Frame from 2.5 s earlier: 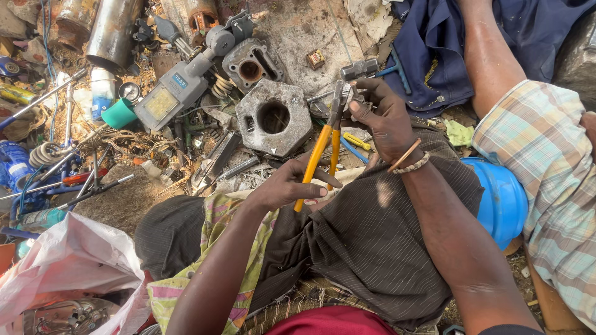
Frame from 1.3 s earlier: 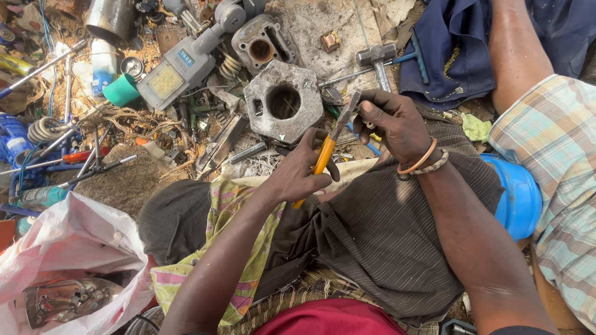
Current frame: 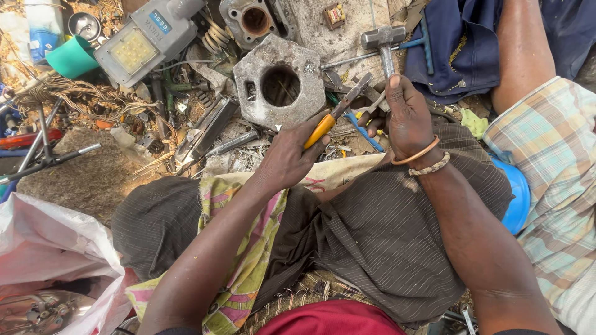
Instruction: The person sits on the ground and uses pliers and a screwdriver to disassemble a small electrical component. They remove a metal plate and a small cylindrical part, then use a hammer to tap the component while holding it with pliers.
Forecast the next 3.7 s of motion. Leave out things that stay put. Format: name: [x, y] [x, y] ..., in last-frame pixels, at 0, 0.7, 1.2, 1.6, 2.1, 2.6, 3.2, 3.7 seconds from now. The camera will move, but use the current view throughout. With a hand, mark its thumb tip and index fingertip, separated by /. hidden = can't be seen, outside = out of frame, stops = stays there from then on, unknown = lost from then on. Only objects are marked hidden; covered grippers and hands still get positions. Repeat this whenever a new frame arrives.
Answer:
yellow-handled pliers: [331, 119] [323, 118] [237, 83] [231, 86] [235, 86] [276, 103] [226, 145] [226, 145]
steel hammer: [386, 56] [386, 56] [386, 56] [378, 54] [362, 50] [362, 50] [362, 50] [380, 53]
small metal electrical component: [374, 104] [374, 102] [340, 93] [314, 66] [314, 66] [312, 86] [310, 99] [304, 103]
left hand: [329, 138]/[326, 112] [322, 134]/[316, 126] [242, 102]/[232, 104] [240, 103]/[229, 104] [242, 101]/[234, 101] [276, 120]/[275, 118] [298, 122]/[296, 87] [297, 105]/[297, 87]
right hand: [395, 79]/[376, 91] [380, 77]/[360, 92] [339, 94]/[348, 94] [364, 102]/[380, 89] [348, 72]/[362, 49] [295, 92]/[302, 73] [292, 107]/[304, 90] [377, 81]/[398, 64]

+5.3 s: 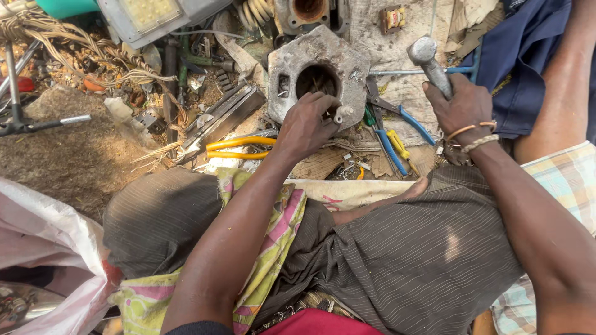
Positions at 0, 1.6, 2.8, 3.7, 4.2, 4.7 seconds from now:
yellow-handled pliers: [244, 148] [278, 165] [334, 134] [331, 122] [262, 91] [267, 90]
steel hammer: [434, 73] [392, 98] [392, 98] [392, 98] [399, 94] [407, 89]
small metal electrical component: [342, 114] hidden [413, 92] [398, 81] [289, 47] [286, 54]
left hand: [336, 125]/[336, 107] [275, 164]/[263, 146] [321, 166]/[330, 128] [335, 151]/[332, 130] [279, 115]/[264, 113] [273, 113]/[258, 108]

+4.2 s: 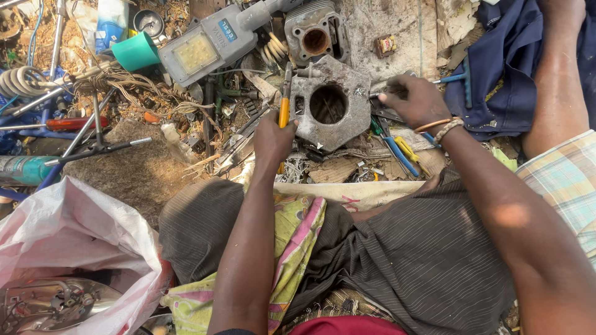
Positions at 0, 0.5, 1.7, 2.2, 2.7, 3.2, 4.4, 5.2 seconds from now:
steel hammer: [403, 104] [409, 99] [469, 65] [452, 25] [353, 60] [345, 74] [341, 82] [342, 74]
right hand: [382, 98]/[392, 85] [412, 121]/[427, 108] [415, 49]/[407, 57] [387, 62]/[400, 62] [342, 105]/[356, 103] [334, 108]/[346, 102] [346, 106]/[357, 102] [339, 114]/[351, 108]

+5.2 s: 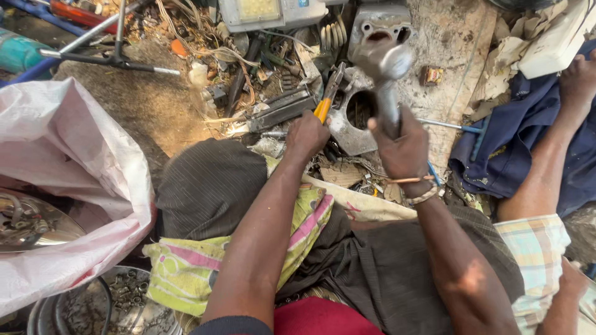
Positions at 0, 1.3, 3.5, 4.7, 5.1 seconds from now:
steel hammer: [386, 89] [510, 72] [379, 98] [424, 130] [563, 107]
right hand: [378, 127]/[392, 127] [436, 110]/[450, 118] [372, 126]/[382, 119] [385, 151]/[391, 163] [471, 137]/[472, 143]

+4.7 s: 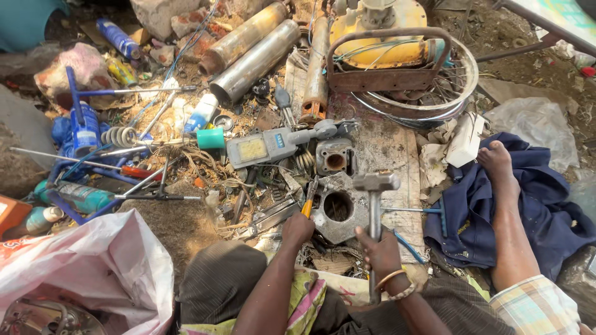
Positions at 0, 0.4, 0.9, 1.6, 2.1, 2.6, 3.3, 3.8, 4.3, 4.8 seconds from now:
steel hammer: [375, 207] [436, 175] [357, 188] [368, 181] [404, 170] [362, 197] [356, 219] [356, 219] [350, 217] [381, 186]
right hand: [355, 229]/[364, 238] [402, 204]/[405, 208] [350, 218]/[358, 222] [356, 211]/[366, 214] [378, 193]/[386, 199] [361, 226]/[373, 224] [336, 188]/[334, 180] [288, 141]/[285, 110] [353, 232]/[363, 230] [370, 215]/[379, 206]

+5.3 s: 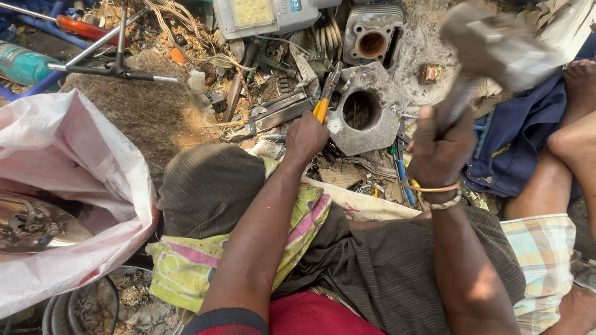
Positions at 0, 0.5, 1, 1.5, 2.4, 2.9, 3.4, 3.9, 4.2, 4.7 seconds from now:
yellow-handled pliers: [323, 104] [322, 98] [334, 71] [325, 64] [329, 66] [331, 68] [328, 66] [324, 62] [328, 62] [359, 85]
steel hammer: [470, 79] [415, 116] [409, 134] stops
small metal electrical component: [346, 81] [341, 73] [365, 34] [347, 23] [351, 23] [357, 24] [350, 26] [337, 23] [343, 21] [398, 57]
left hand: [324, 124]/[311, 120] [327, 115]/[313, 117] [348, 88]/[332, 83] [340, 78]/[328, 87] [341, 83]/[327, 92] [342, 82]/[331, 92] [340, 83]/[327, 93] [335, 83]/[325, 92] [335, 82]/[324, 88] [368, 105]/[356, 100]
right hand: [424, 109]/[432, 115] [396, 133]/[397, 138] [393, 92]/[399, 83] [354, 117]/[355, 119] [351, 118]/[353, 118] [440, 72]/[442, 67] [362, 79]/[366, 73] [351, 92]/[354, 95] outside [419, 95]/[425, 85]

